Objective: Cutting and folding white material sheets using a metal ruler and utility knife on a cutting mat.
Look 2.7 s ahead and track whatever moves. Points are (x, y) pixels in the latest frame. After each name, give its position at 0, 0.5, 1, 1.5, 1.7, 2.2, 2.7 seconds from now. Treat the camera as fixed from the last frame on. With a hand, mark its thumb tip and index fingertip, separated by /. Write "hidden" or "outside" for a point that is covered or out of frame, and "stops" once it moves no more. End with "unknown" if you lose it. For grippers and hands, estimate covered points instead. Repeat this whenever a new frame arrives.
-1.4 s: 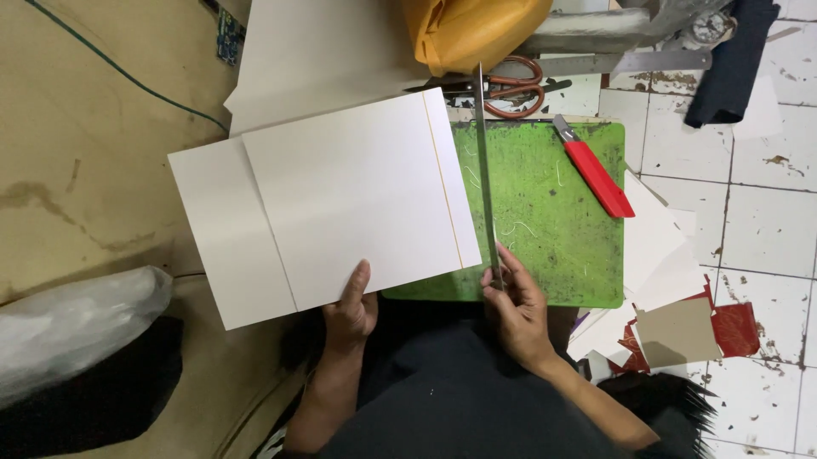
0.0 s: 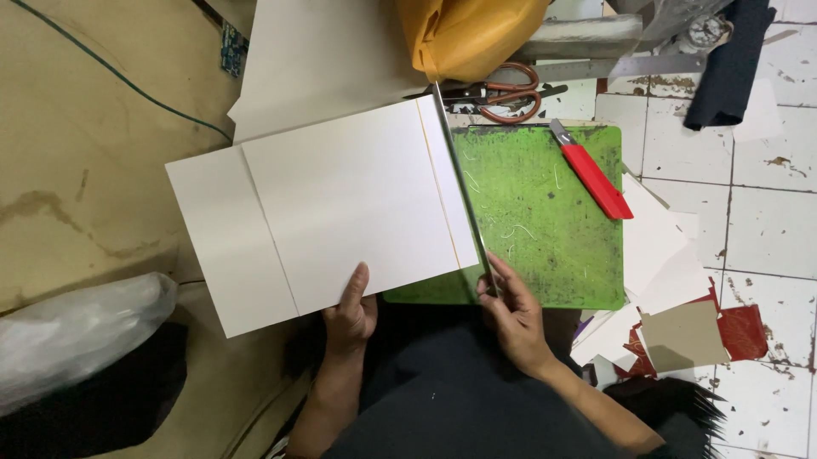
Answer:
white sheet with tan stripe: (327, 213) (330, 212) (332, 212) (310, 224) (309, 226) (372, 239) (426, 232)
metal ruler: (465, 189) (480, 186) (476, 188) (548, 202) (559, 212) (561, 223) (561, 223)
left hand: (366, 278)/(346, 257) (369, 276)/(354, 256) (366, 279)/(361, 261) (346, 288)/(352, 274) (331, 311)/(339, 295) (342, 300)/(347, 272) (397, 190)/(408, 162)
right hand: (486, 294)/(489, 252) (491, 292)/(497, 248) (487, 296)/(491, 253) (557, 292)/(562, 250) (556, 295)/(573, 266) (482, 261)/(469, 242) (443, 312)/(444, 312)

